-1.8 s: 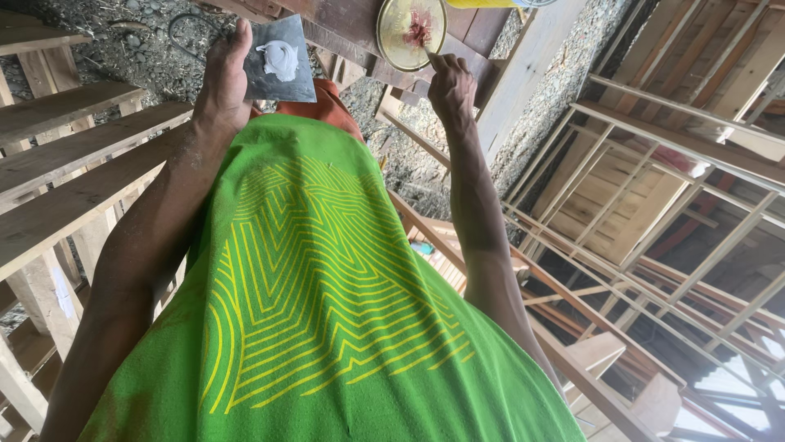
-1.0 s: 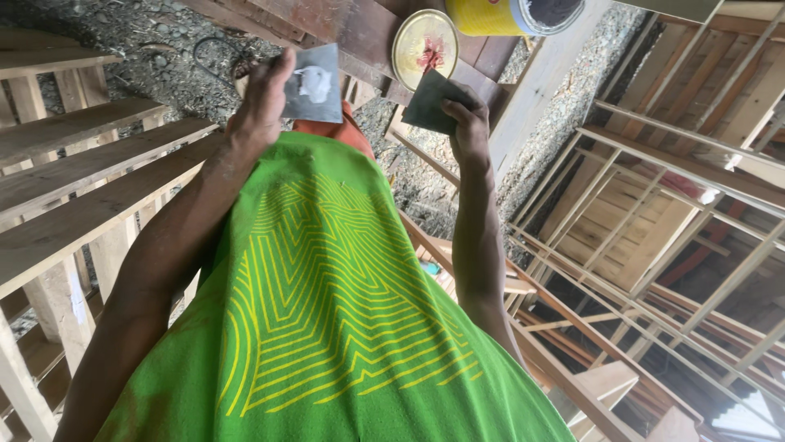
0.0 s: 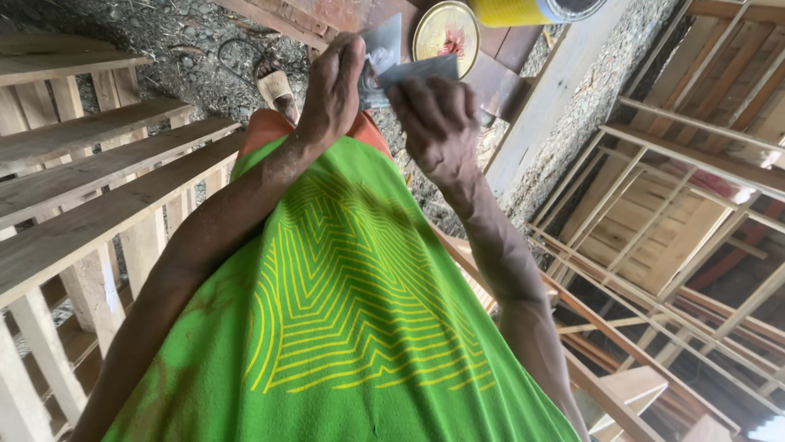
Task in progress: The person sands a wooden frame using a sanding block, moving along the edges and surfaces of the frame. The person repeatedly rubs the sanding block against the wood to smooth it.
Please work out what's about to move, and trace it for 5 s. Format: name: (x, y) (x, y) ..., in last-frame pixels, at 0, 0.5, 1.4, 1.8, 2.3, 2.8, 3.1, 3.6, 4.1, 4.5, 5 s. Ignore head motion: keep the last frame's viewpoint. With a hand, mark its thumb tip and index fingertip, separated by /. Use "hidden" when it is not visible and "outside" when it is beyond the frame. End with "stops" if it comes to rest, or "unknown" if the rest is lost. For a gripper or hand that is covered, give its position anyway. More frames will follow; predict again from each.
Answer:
wide metal scraper blade with putty: (375, 61) (374, 78) (428, 162) (468, 232) (485, 261) (489, 260) (491, 257) (493, 258) (492, 263) (491, 273) (497, 272)
metal spreading scraper blade: (420, 77) (410, 109) (444, 189) (486, 239) (497, 272) (500, 267) (497, 264) (489, 269) (489, 274) (502, 280) (509, 282)
left hand: (355, 46)/(371, 64) (352, 59)/(364, 83) (425, 152)/(411, 165) (469, 220)/(457, 222) (489, 253)/(475, 250) (490, 257)/(484, 250) (492, 254)/(487, 247) (494, 256)/(491, 248) (494, 264)/(490, 254) (494, 268)/(490, 259) (497, 270)/(494, 259)
right hand: (403, 98)/(391, 90) (397, 112)/(378, 114) (438, 201)/(430, 193) (476, 240)/(475, 238) (488, 272)/(489, 268) (491, 268)/(491, 267) (485, 267)/(485, 267) (477, 271)/(483, 269) (478, 277)/(481, 275) (490, 277)/(494, 276) (500, 281)/(501, 280)

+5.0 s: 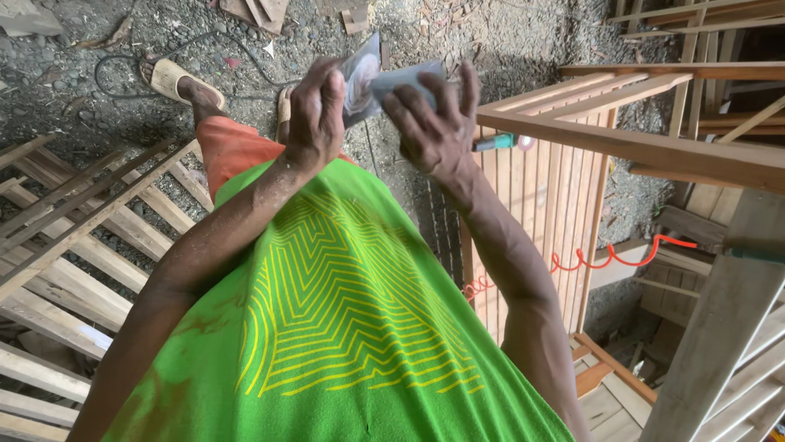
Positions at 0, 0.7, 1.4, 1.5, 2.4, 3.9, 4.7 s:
wide metal scraper blade with putty: (358, 82) (354, 85) (353, 83) (351, 79) (372, 86) (387, 107) (395, 72)
metal spreading scraper blade: (408, 86) (407, 77) (409, 73) (393, 88) (452, 79) (448, 147) (448, 111)
left hand: (330, 74)/(352, 65) (324, 78)/(344, 63) (324, 83)/(347, 66) (318, 64)/(339, 72) (326, 36)/(375, 57) (353, 47)/(397, 77) (338, 31)/(379, 37)
right hand: (399, 96)/(384, 91) (388, 91)/(382, 91) (390, 90)/(382, 90) (395, 108)/(377, 104) (440, 121)/(437, 106) (458, 126)/(464, 119) (445, 138)/(460, 119)

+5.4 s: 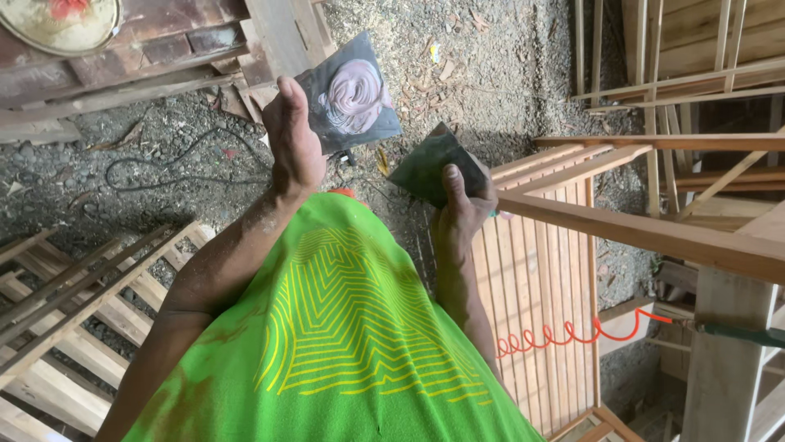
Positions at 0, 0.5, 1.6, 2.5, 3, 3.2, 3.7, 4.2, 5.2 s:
wide metal scraper blade with putty: (347, 98) (405, 51) (421, 58) outside outside outside outside outside outside
metal spreading scraper blade: (435, 168) (440, 113) (459, 60) outside outside outside outside outside outside
left hand: (286, 72)/(299, 119) (360, 49)/(388, 60) (393, 28)/(421, 36) outside outside outside outside outside outside
right hand: (451, 175)/(456, 162) (456, 114)/(465, 105) (459, 99)/(473, 81) outside outside outside outside outside outside

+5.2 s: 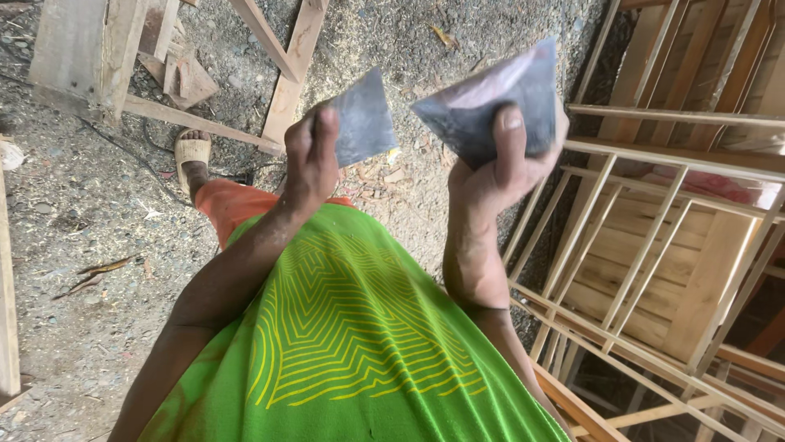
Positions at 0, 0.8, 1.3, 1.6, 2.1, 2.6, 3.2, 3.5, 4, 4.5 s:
wide metal scraper blade with putty: (357, 120) (378, 108) (394, 109) (382, 97) (386, 107) (373, 89) (346, 68) (371, 44) (405, 78) (387, 115)
metal spreading scraper blade: (493, 108) (454, 123) (472, 110) (482, 121) (457, 130) (426, 133) (430, 153) (429, 122) (435, 107) (493, 115)
left hand: (334, 113)/(345, 123) (330, 71)/(361, 92) (349, 73)/(385, 86) (332, 68)/(374, 71) (344, 64)/(388, 77) (331, 50)/(371, 65) (289, 40)/(324, 40) (311, 44)/(321, 83) (375, 107)/(396, 68) (347, 85)/(378, 99)
right hand: (510, 123)/(536, 91) (460, 175)/(469, 142) (477, 179)/(491, 129) (492, 188)/(492, 139) (464, 180)/(464, 145) (455, 155)/(447, 129) (439, 152)/(436, 143) (441, 122)/(450, 114) (446, 109)/(457, 95) (514, 143)/(537, 123)

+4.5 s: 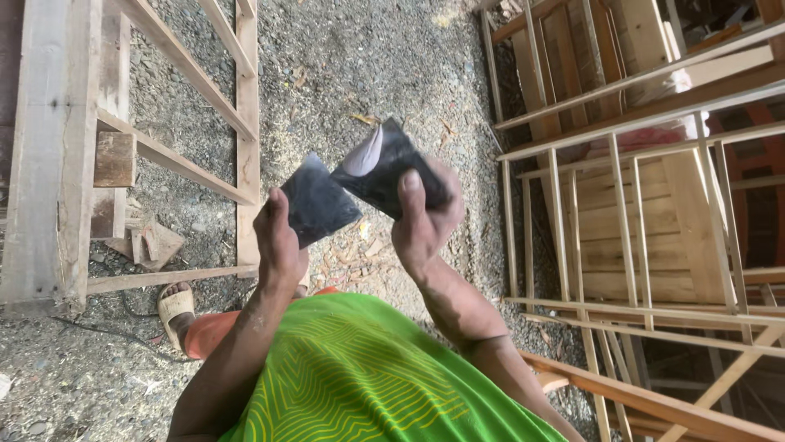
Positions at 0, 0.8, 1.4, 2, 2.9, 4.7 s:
wide metal scraper blade with putty: (318, 203) (314, 189) (323, 193) (300, 176) (294, 180) hidden
metal spreading scraper blade: (386, 169) (370, 182) (365, 217) (393, 168) (357, 193) (11, 238)
left hand: (273, 194)/(307, 194) (267, 170)/(300, 160) (272, 172)/(302, 172) (243, 169)/(277, 169) (248, 179)/(283, 184) unknown
right hand: (413, 182)/(423, 161) (381, 208)/(378, 180) (369, 231)/(362, 197) (430, 187)/(414, 171) (390, 197)/(373, 182) (17, 255)/(18, 260)

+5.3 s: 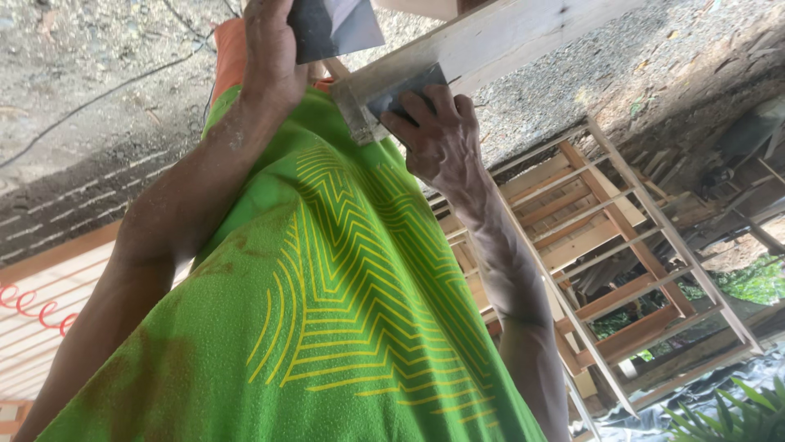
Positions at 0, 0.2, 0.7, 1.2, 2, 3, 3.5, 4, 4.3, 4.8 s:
wide metal scraper blade with putty: (334, 23) (345, 20) (358, 32) (356, 36) (352, 34) (345, 37) (345, 32) (344, 23) (343, 13) (341, 6)
metal spreading scraper blade: (408, 96) (411, 97) (415, 95) (413, 99) (438, 117) (473, 95) (475, 99) (472, 63) (406, 127) (521, 104)
left hand: (310, 13)/outside outside outside/(348, 2) (321, 3)/(348, 6) outside/(339, 3) (307, 2)/(328, 2) outside outside outside outside
right hand: (406, 113)/(389, 110) (408, 121)/(388, 116) (394, 126)/(393, 112) (391, 129)/(393, 114) (424, 130)/(418, 129) (466, 112)/(455, 106) (466, 115)/(457, 108) (467, 85)/(463, 65) (390, 130)/(387, 103) (514, 106)/(507, 87)

